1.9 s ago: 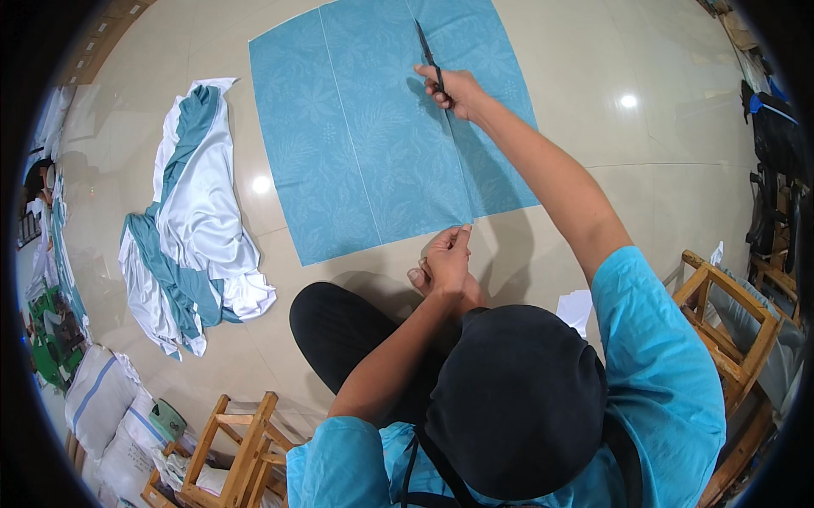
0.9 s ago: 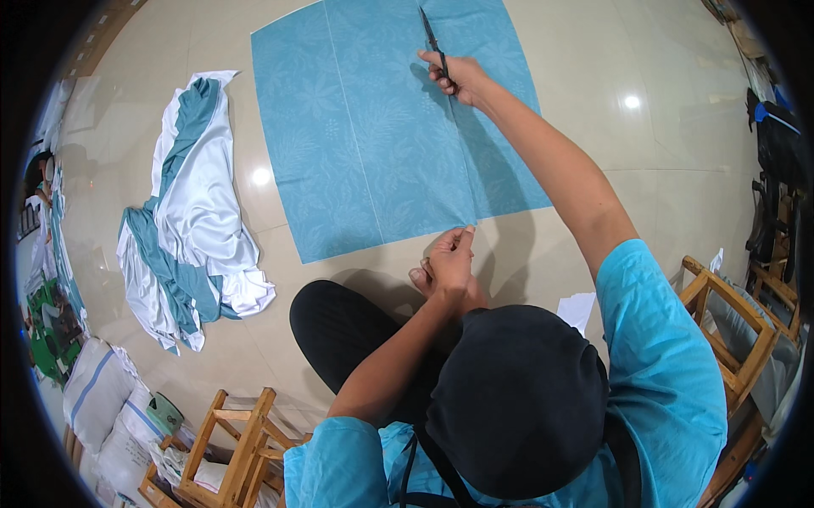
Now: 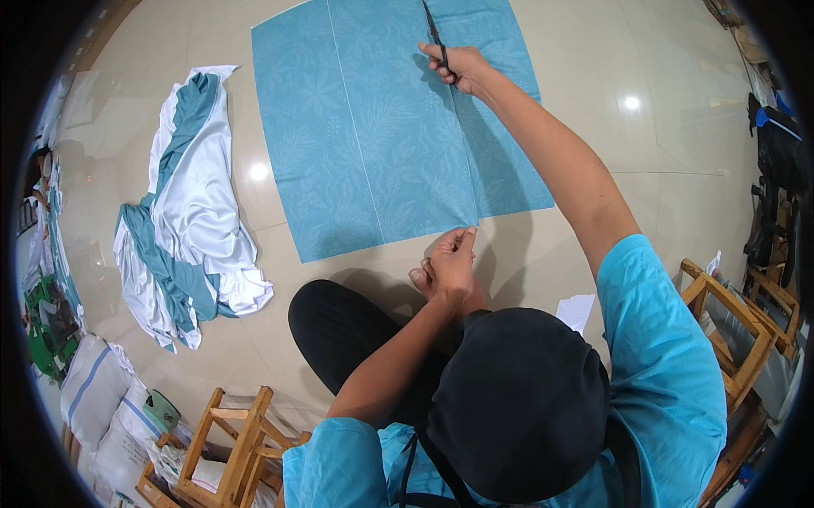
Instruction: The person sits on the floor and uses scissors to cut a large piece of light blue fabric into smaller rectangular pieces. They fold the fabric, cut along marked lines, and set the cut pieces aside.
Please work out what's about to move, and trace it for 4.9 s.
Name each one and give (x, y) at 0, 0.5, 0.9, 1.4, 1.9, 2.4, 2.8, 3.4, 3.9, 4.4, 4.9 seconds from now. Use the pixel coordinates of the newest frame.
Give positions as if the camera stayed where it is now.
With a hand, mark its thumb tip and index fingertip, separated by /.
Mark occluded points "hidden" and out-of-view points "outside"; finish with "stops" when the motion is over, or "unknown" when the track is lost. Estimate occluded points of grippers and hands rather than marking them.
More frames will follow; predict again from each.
black-handled scissors: (438, 39) (436, 29) (435, 27) (433, 26) (432, 17) (430, 18) (428, 10) (428, 11) (426, 4) (427, 5) (501, 44)
large light blue fabric sheet: (378, 127) (376, 127) (376, 127) (376, 126) (375, 124) (375, 124) (374, 122) (374, 120) (372, 120) (372, 120) (360, 116)
right hand: (418, 48)/(432, 60) (416, 35)/(432, 49) (415, 33)/(431, 47) (414, 35)/(430, 47) (412, 24)/(428, 38) (411, 27)/(427, 38) (409, 17)/(423, 29) (408, 18)/(421, 29) (404, 7)/(420, 17) (406, 9)/(419, 20) (513, 74)/(521, 64)

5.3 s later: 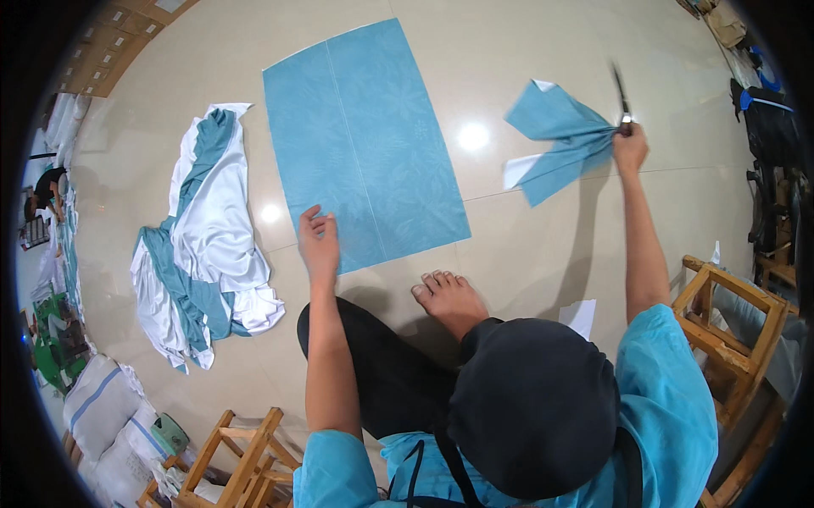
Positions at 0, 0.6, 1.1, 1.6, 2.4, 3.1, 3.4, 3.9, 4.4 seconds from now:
black-handled scissors: (625, 105) (421, 94) (475, 76) (523, 96) (448, 13) (531, 149) (525, 212) (503, 246) (489, 255)
large light blue fabric sheet: (360, 149) (355, 148) (394, 133) (447, 137) (446, 117) (424, 92) (424, 96) (432, 99) (433, 102)
narrow light blue fabric strip: (560, 140) (587, 144) stops
left hand: (334, 217)/(320, 210) (325, 242)/(303, 245) (368, 216)/(350, 210) (402, 237)/(390, 238) (383, 101)/(368, 74) (400, 145)/(378, 119) (430, 220)/(393, 216) (409, 201)/(397, 204) (403, 204)/(412, 208)
right hand: (614, 128)/(618, 124) (427, 127)/(445, 116) (478, 104)/(485, 97) (522, 124)/(535, 118) (452, 32)/(470, 26) (521, 168)/(527, 180) (524, 232)/(518, 245) (435, 277)/(435, 267) (487, 276)/(484, 288)

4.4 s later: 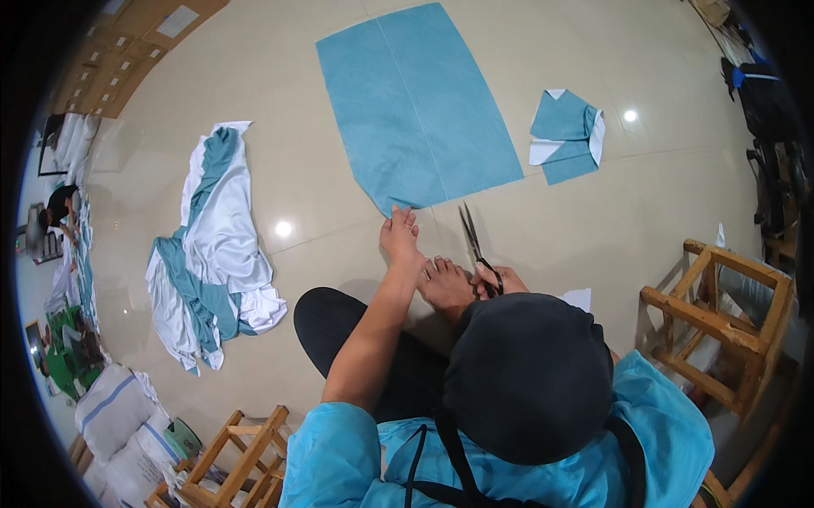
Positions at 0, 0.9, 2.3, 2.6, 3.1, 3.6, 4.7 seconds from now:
black-handled scissors: (476, 249) (458, 232) (459, 231) (459, 231) (459, 226) stops
large light blue fabric sheet: (413, 108) (420, 127) hidden (423, 135) stops
left hand: (392, 205)/(402, 210) (442, 201)/(444, 210) unknown
right hand: (474, 269)/(473, 282) (455, 253)/(466, 270) (455, 252)/(466, 269) (454, 253)/(466, 270) (453, 245)/(467, 262) stops

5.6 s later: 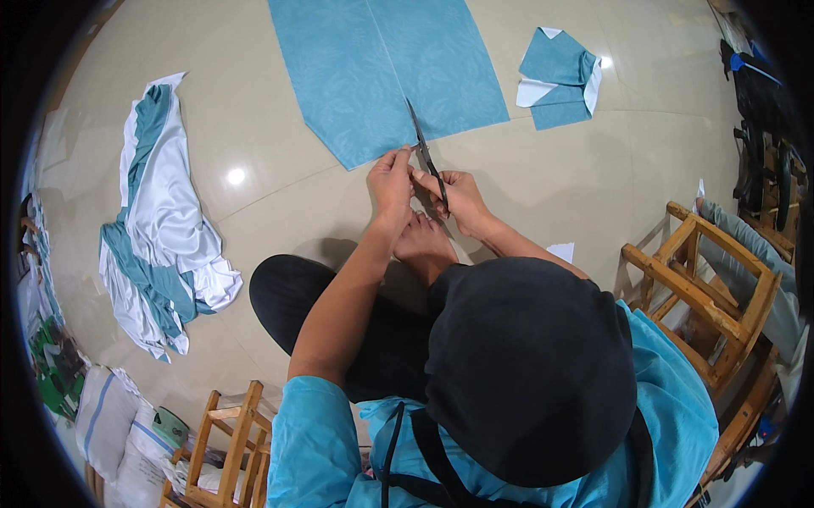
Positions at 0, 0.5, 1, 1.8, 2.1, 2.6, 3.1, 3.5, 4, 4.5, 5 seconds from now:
black-handled scissors: (426, 152) (424, 147) (424, 146) (417, 125) (417, 126) (418, 126) (415, 117) (412, 108) (411, 109) (407, 95) (405, 92)
right hand: (418, 173)/(434, 191) (416, 167)/(433, 186) (416, 168)/(435, 187) (408, 142)/(424, 163) (408, 141)/(424, 161) (408, 143)/(425, 162) (407, 136)/(421, 155) (402, 126)/(416, 146) (400, 127)/(417, 145) (396, 112)/(413, 132) (393, 110)/(413, 127)

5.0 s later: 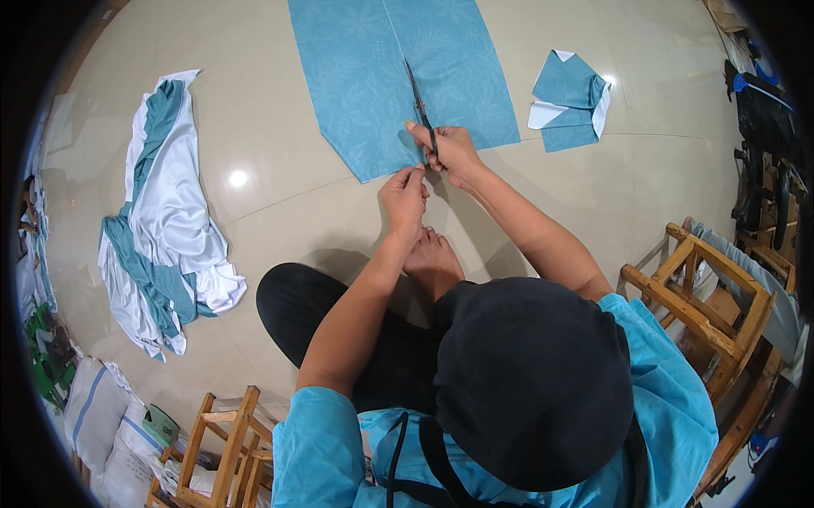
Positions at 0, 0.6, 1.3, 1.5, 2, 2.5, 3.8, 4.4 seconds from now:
black-handled scissors: (421, 108) (421, 109) (418, 97) (418, 97) (419, 97) (414, 83) (409, 69) (408, 61)
right hand: (408, 126)/(427, 143) (408, 128)/(427, 143) (403, 111)/(418, 129) (403, 112)/(419, 130) (402, 114)/(420, 129) (398, 98)/(414, 115) (393, 85)/(408, 100) (391, 75)/(405, 92)

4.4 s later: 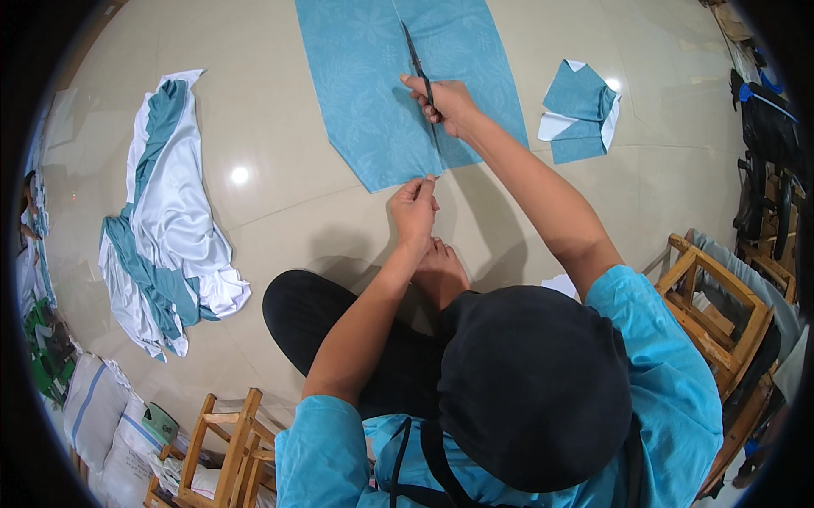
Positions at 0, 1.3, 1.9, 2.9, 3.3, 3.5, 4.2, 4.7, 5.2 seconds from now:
black-handled scissors: (418, 67) (411, 51) (411, 52) (408, 38) (408, 39) (408, 39) (405, 29) (406, 31) (404, 22)
right hand: (401, 81)/(414, 99) (394, 65)/(407, 82) (392, 66)/(408, 83) (388, 51)/(404, 66) (389, 53)/(405, 67) (389, 54)/(405, 66) (386, 41)/(401, 55) (386, 44)/(402, 56) (384, 33)/(400, 46)

